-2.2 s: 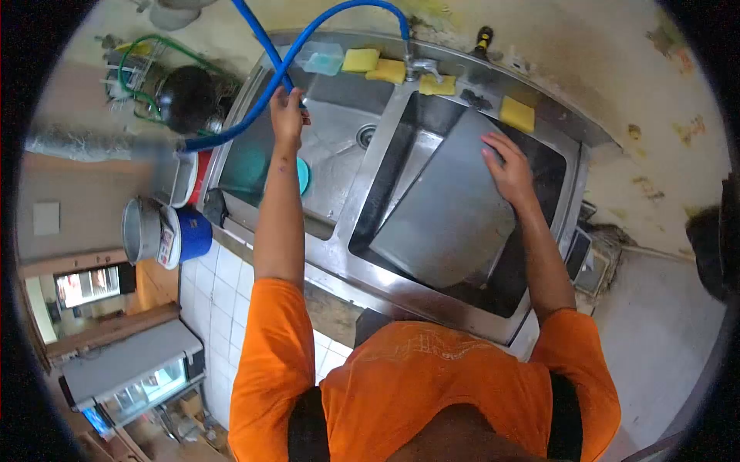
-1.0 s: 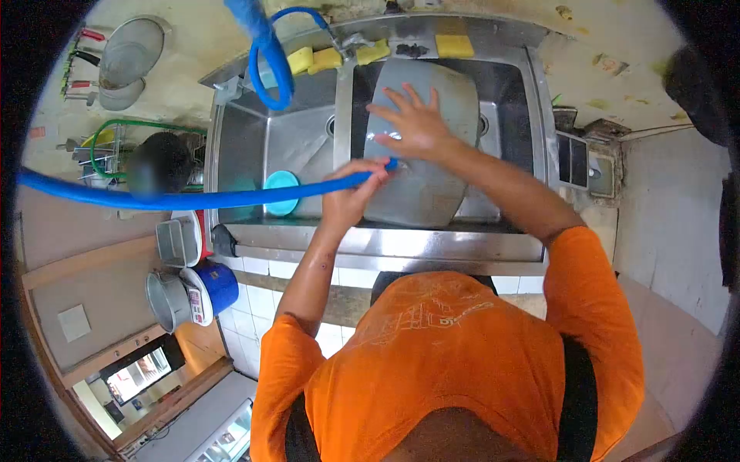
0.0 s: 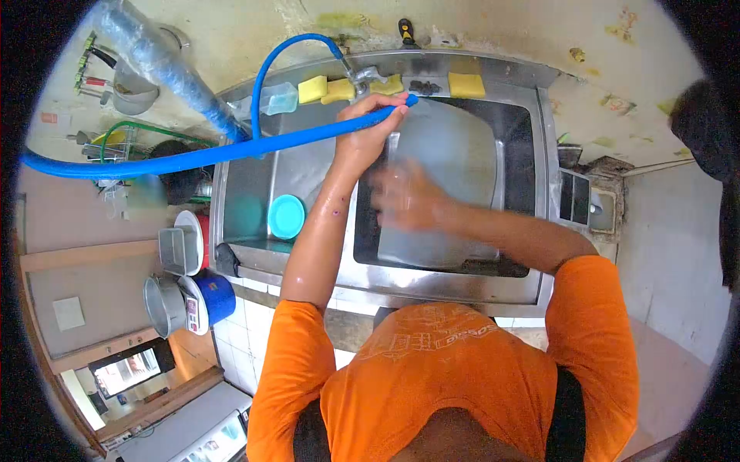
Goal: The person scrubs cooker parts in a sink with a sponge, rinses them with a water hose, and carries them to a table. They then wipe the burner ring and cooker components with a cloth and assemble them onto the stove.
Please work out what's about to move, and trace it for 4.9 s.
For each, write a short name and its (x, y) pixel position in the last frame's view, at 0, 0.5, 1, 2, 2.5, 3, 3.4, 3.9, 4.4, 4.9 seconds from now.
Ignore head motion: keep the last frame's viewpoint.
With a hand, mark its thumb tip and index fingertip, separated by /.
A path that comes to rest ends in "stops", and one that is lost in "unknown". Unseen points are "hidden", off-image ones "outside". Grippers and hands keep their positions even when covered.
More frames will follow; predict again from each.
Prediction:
large gray cooker housing: (439, 179) (436, 180) (452, 178) (461, 180) (434, 180) (418, 181) (419, 230) (441, 339) outside outside
blue water hose: (225, 152) (236, 139) (240, 133) (236, 134) (232, 97) (232, 97) (232, 97) (232, 97) hidden hidden
left hand: (405, 110)/(402, 102) (437, 122)/(433, 115) (437, 107)/(435, 99) (432, 102)/(430, 95) (307, 176)/(304, 178) (369, 54)/(380, 54) (385, 238)/(391, 233) (344, 334)/(361, 325) outside outside
right hand: (387, 220)/(385, 204) (379, 246)/(388, 243) (391, 228)/(407, 223) (409, 236)/(415, 224) (404, 191)/(418, 169) (390, 210)/(408, 189) (411, 207)/(428, 189) (359, 304)/(411, 269) outside outside

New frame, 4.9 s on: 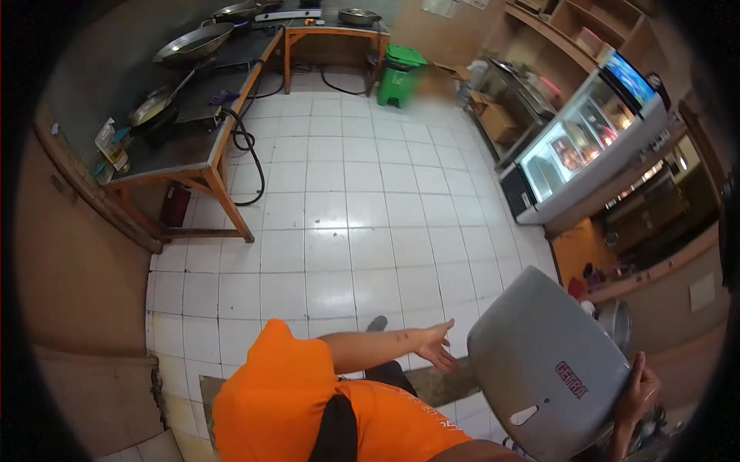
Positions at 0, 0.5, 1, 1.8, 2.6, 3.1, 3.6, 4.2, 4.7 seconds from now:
large gray cooker housing: (547, 364) (453, 110) (405, 31) outside hidden hidden outside (360, 7) (382, 14)
left hand: (454, 317)/(453, 340) (400, 133)/(419, 143) (370, 32)/(369, 40) outside unknown
right hand: (643, 354)/(635, 384) (492, 57)/(506, 69) (434, 6)/(443, 11) outside unknown

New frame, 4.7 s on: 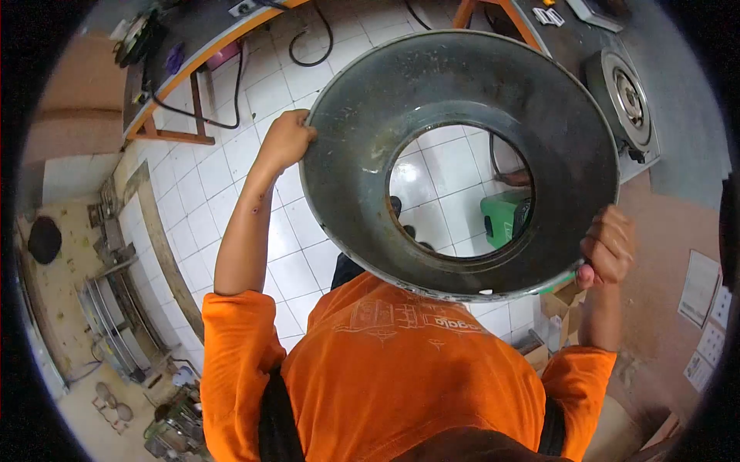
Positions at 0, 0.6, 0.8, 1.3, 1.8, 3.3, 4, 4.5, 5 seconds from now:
large gray cooker housing: (459, 165) (256, 301) (167, 328) (96, 323) (74, 313) (70, 327) (97, 363) (135, 374) (177, 384)
left hand: (311, 134)/(313, 128) (200, 255)/(203, 246) (141, 301)/(147, 297) (99, 330)/(101, 329) (87, 337)/(88, 336) (85, 306)/(84, 308) (114, 366)/(113, 362) (154, 278)/(157, 275) (161, 240)/(166, 236)
right hand: (581, 266)/(590, 244) (396, 428)/(429, 376) (198, 413)/(200, 367) (55, 310)/(54, 292) (39, 293)/(40, 291) (76, 353)/(74, 354) (86, 384)/(84, 382) (136, 400)/(138, 402) (180, 422)/(184, 425)

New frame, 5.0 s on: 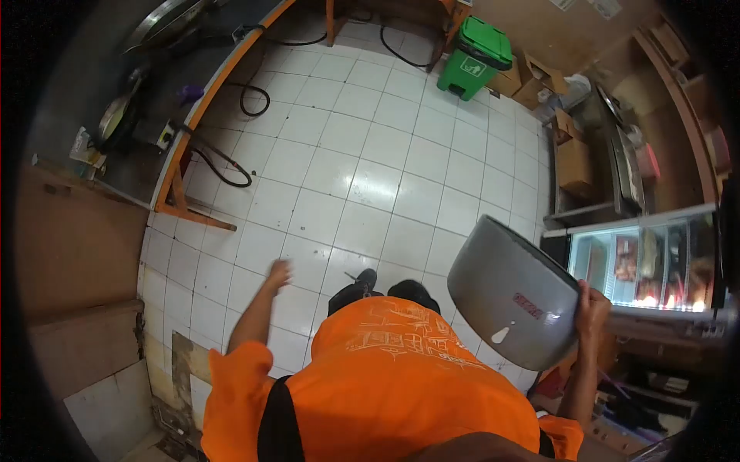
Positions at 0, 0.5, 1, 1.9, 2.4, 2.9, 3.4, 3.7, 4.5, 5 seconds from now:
large gray cooker housing: (515, 292) (522, 96) (521, 5) outside outside outside stops
left hand: (289, 262)/(289, 262) (464, 80)/(456, 88) outside outside outside outside outside outside outside (387, 41)/(392, 47)
right hand: (584, 280)/(585, 301) (567, 54)/(575, 71) outside outside outside outside outside outside outside outside

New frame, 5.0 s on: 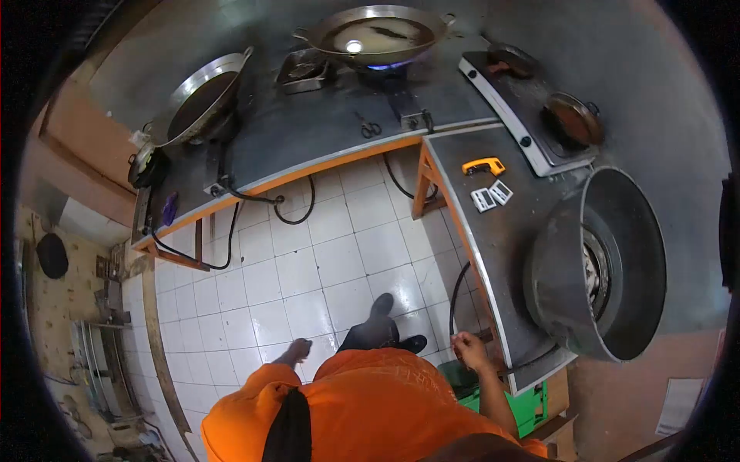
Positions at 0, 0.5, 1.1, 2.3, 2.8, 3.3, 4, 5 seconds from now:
large gray cooker housing: (595, 266) (595, 266) (595, 266) (595, 266) (603, 271) (618, 349) outside (518, 446)
left hand: (310, 340)/(309, 349) (273, 323)/(273, 323) (305, 337)/(307, 337) (401, 189)/(400, 187) (589, 199)/(588, 192) (666, 269)/(662, 263) (519, 442)/(538, 428) (518, 422)/(537, 403)
right hand: (456, 339)/(457, 343) (408, 320)/(407, 330) (411, 124)/(421, 125) (676, 302)/(683, 309) (644, 343)/(641, 347) unknown

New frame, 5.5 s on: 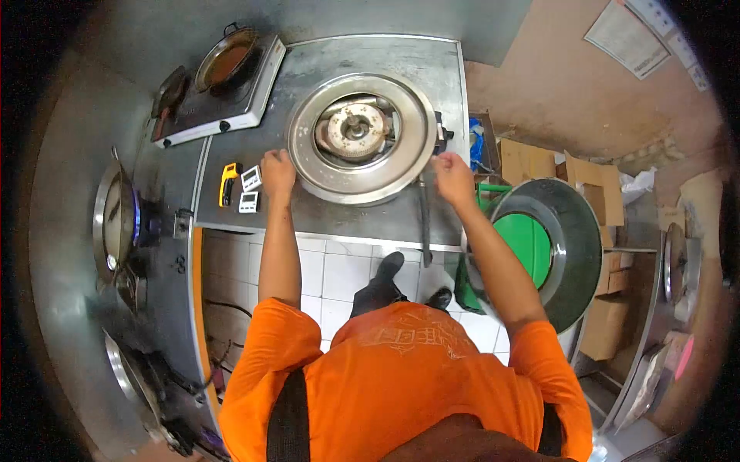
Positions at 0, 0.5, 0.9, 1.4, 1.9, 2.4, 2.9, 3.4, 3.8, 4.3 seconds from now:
stainless steel burner ring: (361, 136) (357, 134) (357, 134) (364, 119) (459, 137) (580, 285) (607, 342) (638, 317) (657, 261) (654, 155)
left hand: (284, 150)/(279, 154) (280, 136)/(280, 146) (281, 134)/(281, 145) (279, 117)/(282, 125) (360, 93)/(356, 108) (553, 242)/(534, 244) (609, 307)/(600, 302) (641, 284)/(632, 283) (652, 235)/(644, 237) (634, 138)/(636, 142)
right hand: (439, 162)/(446, 161) (427, 137)/(436, 151) (423, 139)/(438, 146) (441, 125)/(452, 131) (544, 183)/(547, 189) (614, 335)/(610, 334) (612, 385)/(611, 382) (639, 357)/(639, 356) (669, 293)/(668, 290) (680, 169)/(676, 168)

